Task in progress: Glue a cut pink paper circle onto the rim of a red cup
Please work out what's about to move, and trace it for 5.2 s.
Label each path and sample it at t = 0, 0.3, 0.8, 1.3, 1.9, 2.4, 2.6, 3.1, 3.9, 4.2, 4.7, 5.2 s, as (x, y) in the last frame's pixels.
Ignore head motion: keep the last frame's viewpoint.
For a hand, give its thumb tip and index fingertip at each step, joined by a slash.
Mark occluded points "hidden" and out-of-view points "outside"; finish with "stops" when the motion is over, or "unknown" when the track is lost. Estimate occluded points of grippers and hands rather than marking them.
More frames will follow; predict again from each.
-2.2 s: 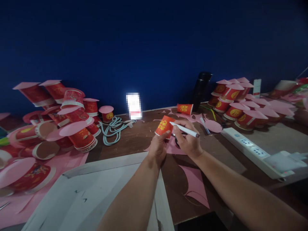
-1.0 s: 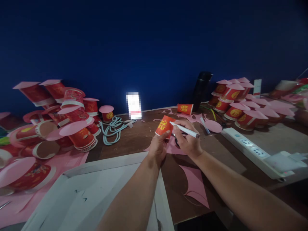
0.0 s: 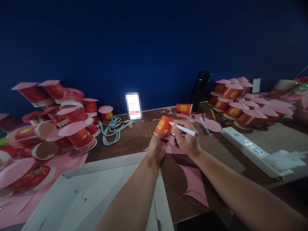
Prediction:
red paper cup with gold print: (164, 127) (164, 127) (163, 127) (162, 127) (164, 127) (164, 127) (164, 127) (162, 127) (160, 126) (158, 125) (156, 124) (159, 126)
left hand: (169, 130)/(166, 126) (168, 130)/(166, 126) (166, 130)/(164, 127) (166, 130)/(164, 126) (169, 130)/(167, 126) (168, 130)/(166, 126) (168, 130)/(165, 127) (166, 129)/(164, 126) (164, 128)/(163, 125) stops

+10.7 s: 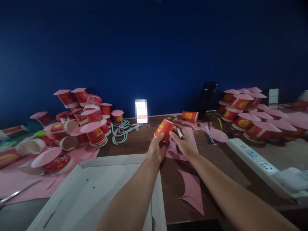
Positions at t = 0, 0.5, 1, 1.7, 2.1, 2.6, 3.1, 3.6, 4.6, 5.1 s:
white marker pen: (179, 132) (181, 131) (183, 134) (185, 132) stops
left hand: (165, 133)/(163, 130) (176, 131)/(173, 128) (167, 128)/(169, 128) (170, 130)/(170, 128) stops
right hand: (171, 131)/(174, 125) (175, 130)/(176, 124) (178, 133)/(176, 124) stops

